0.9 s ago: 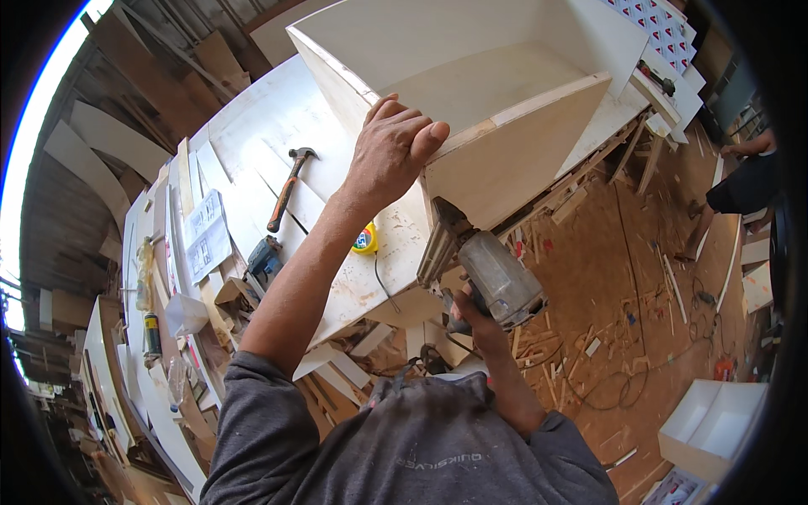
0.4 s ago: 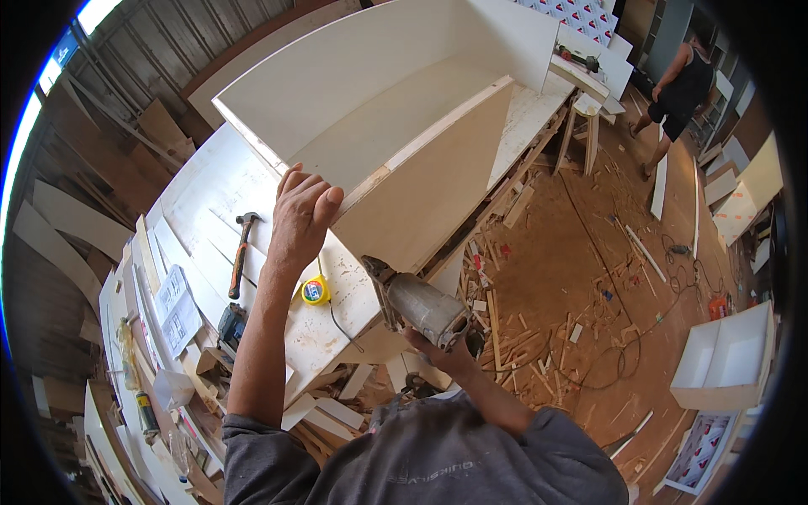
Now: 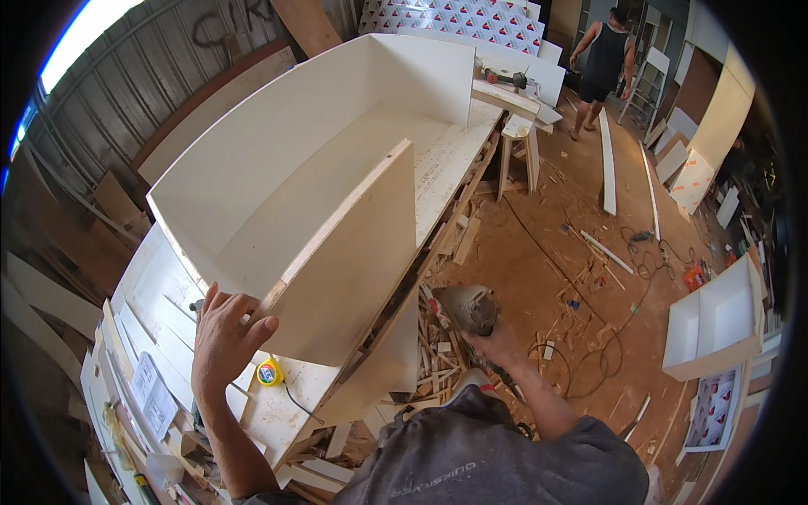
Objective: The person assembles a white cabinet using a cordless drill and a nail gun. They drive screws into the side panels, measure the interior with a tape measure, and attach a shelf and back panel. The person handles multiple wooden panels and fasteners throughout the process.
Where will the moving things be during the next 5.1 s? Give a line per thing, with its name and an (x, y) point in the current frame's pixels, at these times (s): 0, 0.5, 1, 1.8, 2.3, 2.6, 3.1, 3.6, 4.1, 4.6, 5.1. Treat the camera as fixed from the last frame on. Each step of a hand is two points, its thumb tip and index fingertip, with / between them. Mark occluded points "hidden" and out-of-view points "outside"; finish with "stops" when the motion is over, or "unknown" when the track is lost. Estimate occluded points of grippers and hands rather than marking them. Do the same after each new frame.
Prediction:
grey pneumatic nail gun: (468, 311) (515, 150) (472, 106) (481, 112) stops
small beige wooden panel with notched edge: (376, 376) (376, 376) (376, 376) (376, 376) (376, 376) (350, 398) (371, 428) (443, 370) (522, 263) (541, 250) (548, 231)
left hand: (276, 315)/(259, 314) (369, 194)/(348, 207) (330, 172)/(326, 210) (354, 140)/(330, 166) (448, 283)/(429, 275) (453, 461)/(447, 463) (438, 467)/(432, 467) (407, 415)/(399, 411) (488, 259)/(478, 271) (528, 208)/(512, 220) (543, 185)/(520, 198)
right hand: (465, 333)/(475, 315) (518, 160)/(515, 151) (478, 111)/(469, 99) (478, 148)/(474, 140) (403, 354)/(386, 350) (362, 373)/(343, 367) (392, 394)/(386, 392) (493, 303)/(485, 300) (576, 214)/(567, 208) (596, 208)/(592, 204) (605, 173)/(599, 179)

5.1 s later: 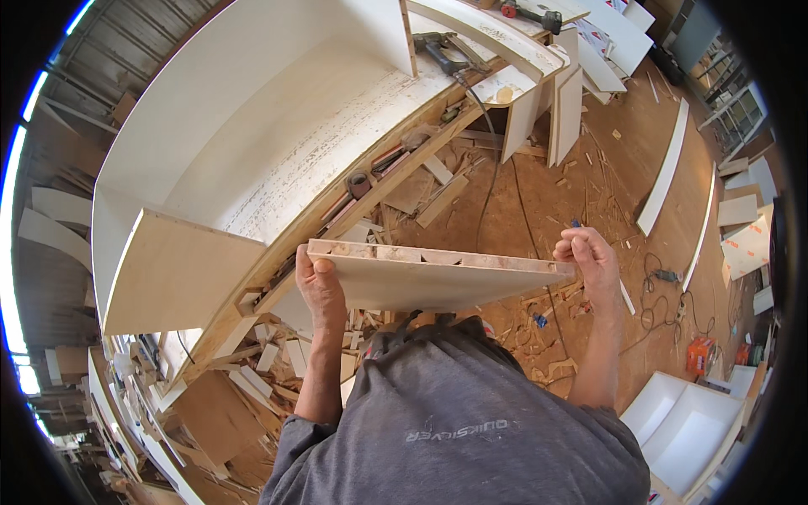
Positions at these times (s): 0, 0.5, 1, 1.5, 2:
small beige wooden panel with notched edge: (436, 278) (444, 302) (479, 296) (476, 296) (459, 304)
left hand: (321, 263)/(327, 252) (374, 290)/(359, 280) (418, 297)/(403, 292) (410, 302)/(402, 297) (398, 304)/(392, 299)
right hand: (568, 243)/(559, 241) (512, 288)/(491, 305) (522, 299)/(508, 308) unknown

